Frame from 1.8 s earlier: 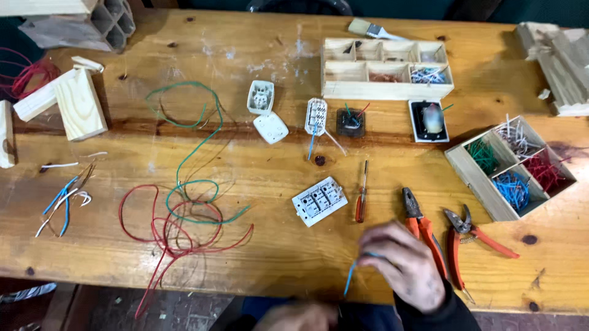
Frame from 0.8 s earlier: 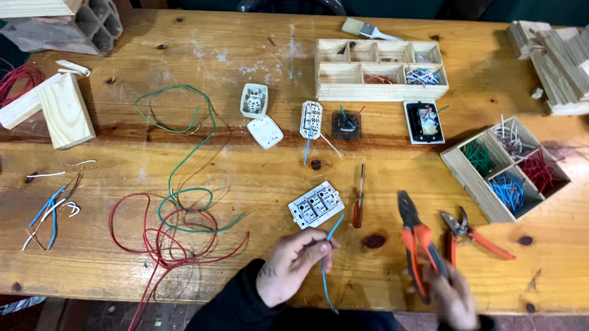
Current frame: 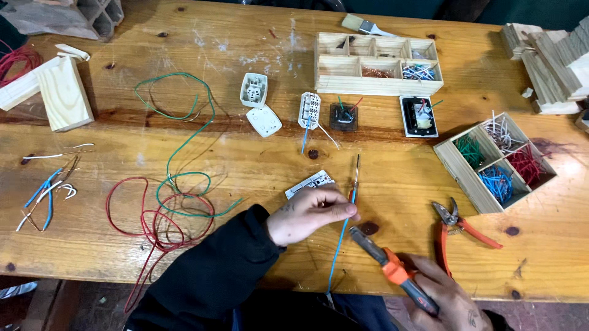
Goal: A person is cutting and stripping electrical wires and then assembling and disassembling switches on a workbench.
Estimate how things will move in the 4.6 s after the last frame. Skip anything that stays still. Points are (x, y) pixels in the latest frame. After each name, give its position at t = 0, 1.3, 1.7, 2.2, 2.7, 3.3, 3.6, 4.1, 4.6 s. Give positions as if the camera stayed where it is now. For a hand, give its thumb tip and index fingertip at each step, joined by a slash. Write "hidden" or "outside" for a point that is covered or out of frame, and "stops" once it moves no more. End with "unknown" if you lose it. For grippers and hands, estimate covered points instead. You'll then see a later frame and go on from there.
long blue wire: (338, 250) (337, 258) (336, 261) (335, 263) (335, 264) (335, 264) (332, 269) (341, 266) (395, 299)
orange and grey pliers: (394, 268) (383, 246) (384, 243) (384, 241) (384, 245) (383, 244) (389, 248) (394, 234) (404, 232)
left hand: (355, 212)/(358, 218) (364, 218)/(368, 221) (365, 219)/(369, 218) (365, 216)/(371, 215) (368, 213)/(373, 218) (364, 209)/(369, 218) (372, 231)/(368, 229) (373, 226)/(373, 224) (321, 203)/(339, 206)
right hand: (411, 297)/(387, 267) (407, 276)/(393, 253) (410, 274)/(416, 265) (407, 269)/(397, 222) (411, 269)/(389, 228) (409, 266)/(381, 230) (413, 270)/(392, 221) (408, 231)/(402, 223) (409, 257)/(409, 226)

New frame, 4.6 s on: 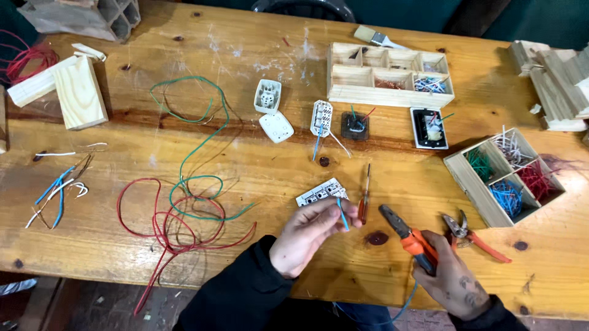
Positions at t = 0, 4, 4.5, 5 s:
long blue wire: (403, 309) (176, 143) stops
short blue wire piece: (343, 214) hidden (376, 225) (375, 231)
orange and grey pliers: (413, 242) (408, 228) stops
orange-handled pruning shears: (461, 234) (475, 252) (442, 263) (379, 245)
right hand: (417, 267)/(417, 235) (451, 290)/(476, 249) (427, 286)/(432, 250) (372, 265)/(384, 233)

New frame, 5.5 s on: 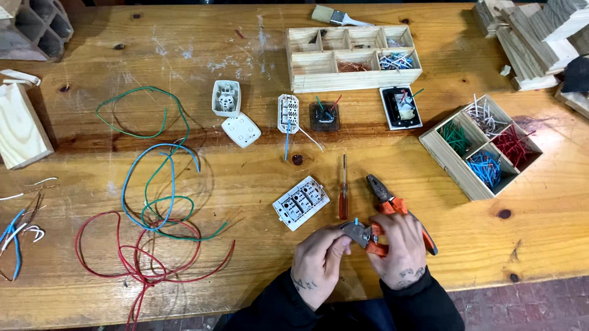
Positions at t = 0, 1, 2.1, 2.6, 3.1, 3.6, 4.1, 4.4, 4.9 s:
short blue wire piece: (355, 223) (369, 240) (347, 241) (347, 251) (335, 255) (337, 257) (328, 246) (328, 239) (332, 240)
orange-handled pruning shears: (364, 236) (376, 249) (443, 210) stops
left hand: (345, 237)/(348, 243) (358, 251)/(361, 255) (339, 245)/(346, 238) (342, 259)/(344, 255) (329, 261)/(333, 258) (330, 254)/(335, 254) (322, 245)/(326, 244) (322, 239)/(325, 235) (326, 247)/(330, 242)
right hand: (369, 235)/(376, 220) (370, 247)/(380, 226) (428, 233)/(432, 219) (359, 254)/(354, 248) (414, 228)/(409, 222) (424, 75)/(425, 65) (406, 104)/(397, 102) (342, 250)/(337, 239) (341, 240)/(339, 238)

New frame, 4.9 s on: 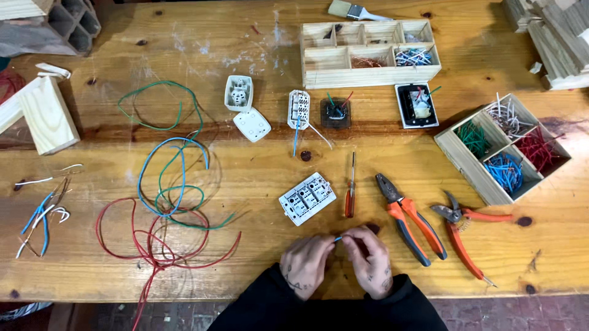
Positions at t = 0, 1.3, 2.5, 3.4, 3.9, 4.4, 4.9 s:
short blue wire piece: (337, 239) (330, 255) (326, 254) (334, 248) (338, 245) (338, 245) (337, 241)
left hand: (330, 246)/(334, 241) (330, 257)/(327, 266) (323, 244)/(329, 258) unknown
right hand: (346, 240)/(344, 238) (336, 254)/(335, 252) (340, 248)/(339, 247) (340, 245)/(343, 243) (341, 241)/(343, 244) (344, 244)/(343, 243) (338, 247)/(335, 243)

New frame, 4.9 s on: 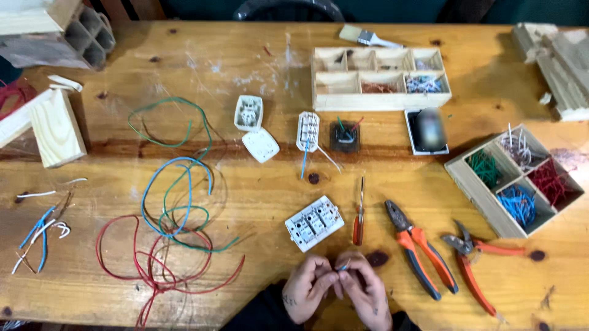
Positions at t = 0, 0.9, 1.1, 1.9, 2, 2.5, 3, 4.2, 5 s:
short blue wire piece: (342, 268) (364, 262) (356, 247) (350, 245) (351, 246) (349, 245) (349, 245) (346, 250) (343, 251)
white triple switch block: (314, 223) (318, 244) (319, 246) (327, 248) stops
left hand: (335, 275)/(329, 273) (327, 258)/(316, 229) (323, 258)/(320, 232) (334, 264)/(323, 230) stops
right hand: (344, 275)/(341, 271) (365, 271)/(363, 262) (359, 253)/(355, 249) (349, 249)/(347, 242) (349, 249)/(347, 242) (347, 250)/(345, 243) (346, 250)/(344, 243) (344, 252)/(342, 245) (341, 252)/(339, 247)

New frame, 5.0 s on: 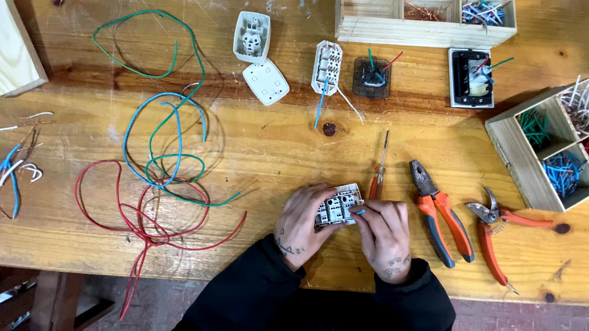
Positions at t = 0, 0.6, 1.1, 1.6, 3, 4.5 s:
short blue wire piece: (358, 212) (354, 213) (354, 203) (337, 191) (327, 186) (319, 184)
white triple switch block: (338, 207) (337, 204) (334, 206) (331, 202) (318, 196) (312, 193)
red-handled screwdriver: (380, 173) (380, 173) (380, 173) (386, 176) (364, 228) (360, 218)
left hand: (345, 222)/(336, 190) (344, 221)/(335, 188) (348, 221)/(335, 187) (340, 214)/(326, 184) (327, 206)/(324, 185) (323, 202)/(317, 182)
right hand: (356, 213)/(353, 208) (352, 214)/(351, 210) (360, 210)/(361, 196) (365, 206)/(372, 194) (372, 244)/(372, 229) (391, 240)/(382, 241)

